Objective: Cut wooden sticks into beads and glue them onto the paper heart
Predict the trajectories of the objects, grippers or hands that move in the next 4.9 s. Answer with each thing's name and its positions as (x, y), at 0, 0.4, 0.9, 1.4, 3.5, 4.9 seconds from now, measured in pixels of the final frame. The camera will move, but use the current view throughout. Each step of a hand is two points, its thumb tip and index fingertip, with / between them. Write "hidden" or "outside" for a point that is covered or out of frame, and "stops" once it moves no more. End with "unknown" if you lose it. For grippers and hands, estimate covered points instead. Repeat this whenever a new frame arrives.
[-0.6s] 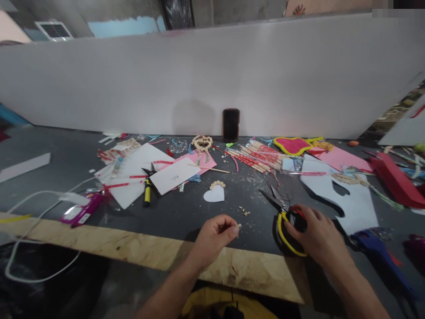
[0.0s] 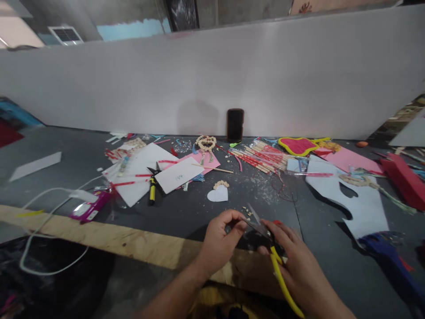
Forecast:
scissors with red and yellow handles: (271, 246) (264, 247) (264, 249) (287, 217) (291, 202) (289, 221)
left hand: (244, 222)/(245, 224) (247, 226)/(250, 229) (248, 227)/(250, 236) (240, 222)/(242, 231) (222, 137)/(222, 138) (242, 209)/(247, 209)
right hand: (265, 248)/(261, 222) (258, 250)/(256, 223) (260, 248)/(255, 227) (288, 224)/(289, 211) (266, 207)/(264, 207) (294, 230)/(294, 219)

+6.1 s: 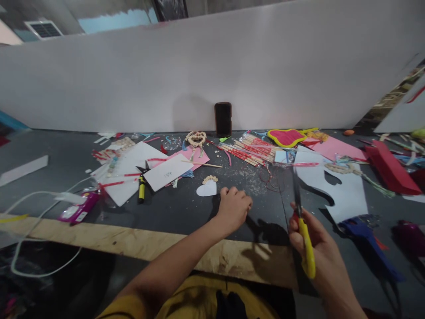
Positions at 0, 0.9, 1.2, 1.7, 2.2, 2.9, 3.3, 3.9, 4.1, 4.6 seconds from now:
scissors with red and yellow handles: (301, 222) (253, 236) (250, 234) (251, 236) (268, 231) (261, 236) (253, 236) (279, 225) stops
left hand: (249, 206)/(250, 207) (234, 216)/(230, 210) (233, 213)/(231, 211) (235, 215)/(230, 215) (231, 207)/(234, 207) (229, 209)/(229, 206) (234, 216)/(230, 212) (232, 203)/(238, 201) (229, 204)/(234, 203) (233, 198)/(235, 199)
right hand: (289, 229)/(292, 206) (252, 247)/(252, 222) (251, 244)/(250, 220) (254, 239)/(248, 218) (258, 232)/(262, 216) (253, 243)/(256, 220) (249, 248)/(248, 221) (275, 226)/(281, 211) stops

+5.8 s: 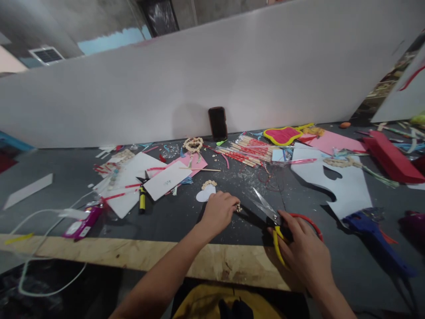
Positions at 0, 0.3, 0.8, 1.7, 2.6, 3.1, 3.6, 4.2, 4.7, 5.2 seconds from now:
scissors with red and yellow handles: (280, 223) (279, 224) (280, 226) (280, 201) stops
blue glue gun: (367, 230) (367, 230) (367, 230) hidden (385, 231) (360, 222) (350, 220) (337, 222) (379, 225) (370, 227)
left hand: (237, 207)/(239, 204) (236, 211)/(238, 210) (224, 221)/(225, 217) (181, 231)/(191, 232) (187, 231)/(190, 222) (189, 230)/(191, 224) (188, 231)/(192, 224) (189, 231)/(192, 224) (190, 231)/(193, 224) (191, 222)/(199, 216)
right hand: (275, 227)/(280, 212) (275, 227)/(280, 212) (281, 232)/(283, 209) (300, 209)/(305, 195) (376, 236)/(396, 223) (375, 229)/(338, 224) (349, 241)/(341, 233) (340, 246)/(330, 229) (363, 238)/(367, 217) unknown

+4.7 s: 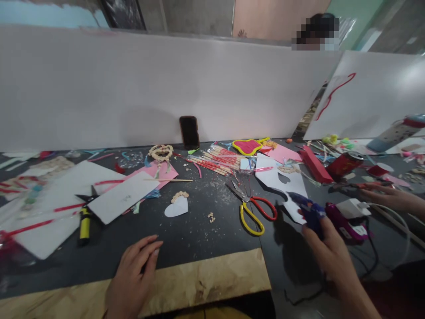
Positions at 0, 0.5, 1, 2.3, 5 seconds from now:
scissors with red and yellow handles: (247, 205) (247, 205) (247, 205) (252, 205) (246, 166)
blue glue gun: (312, 215) (308, 218) (302, 220) stops
long bare wooden stick: (179, 180) (179, 180) (180, 178) (147, 252) (142, 254)
left hand: (156, 253)/(160, 244) (158, 242)/(168, 233) (175, 179)/(178, 177) (184, 231)/(190, 230) (177, 245)/(185, 242)

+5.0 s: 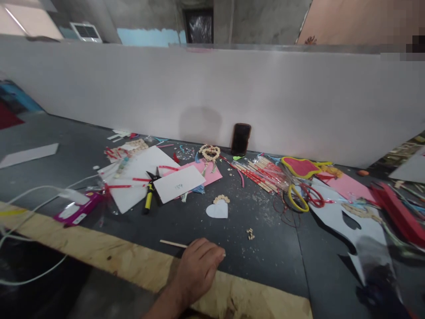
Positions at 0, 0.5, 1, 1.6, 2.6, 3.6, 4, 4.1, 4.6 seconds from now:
long bare wooden stick: (187, 247) (193, 251) (222, 260) (221, 253) (215, 249) (222, 262) (219, 262) (219, 265) (225, 261)
pruning shears with red and white handles: hidden hidden (261, 270) (256, 257) (262, 255) (266, 270) (267, 268) (267, 269) (271, 267)
left hand: (218, 254)/(225, 253) (231, 246)/(232, 239) (256, 265)/(254, 271) (258, 253)/(252, 257) (242, 240)/(243, 247) (249, 256)/(254, 264) (249, 254)/(253, 264) (253, 256)/(255, 269) (258, 260)/(259, 260)

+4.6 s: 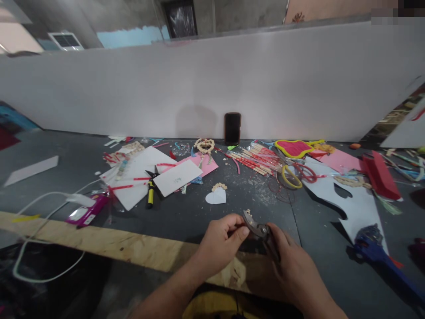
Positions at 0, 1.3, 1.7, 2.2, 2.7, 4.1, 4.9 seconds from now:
long bare wooden stick: (222, 234) (227, 235) (220, 237) (226, 233) (229, 230) (231, 226) (231, 227)
left hand: (251, 229)/(253, 230) (250, 226)/(254, 237) (250, 226)/(253, 230) (250, 228)/(250, 232) (250, 224)/(250, 228) (248, 218)/(251, 224) (250, 220)/(251, 228)
right hand: (275, 249)/(266, 225) (274, 260)/(262, 230) (272, 248)/(268, 220) (271, 251)/(263, 225) (269, 254)/(258, 225) (267, 244)/(256, 221) (271, 245)/(263, 221)

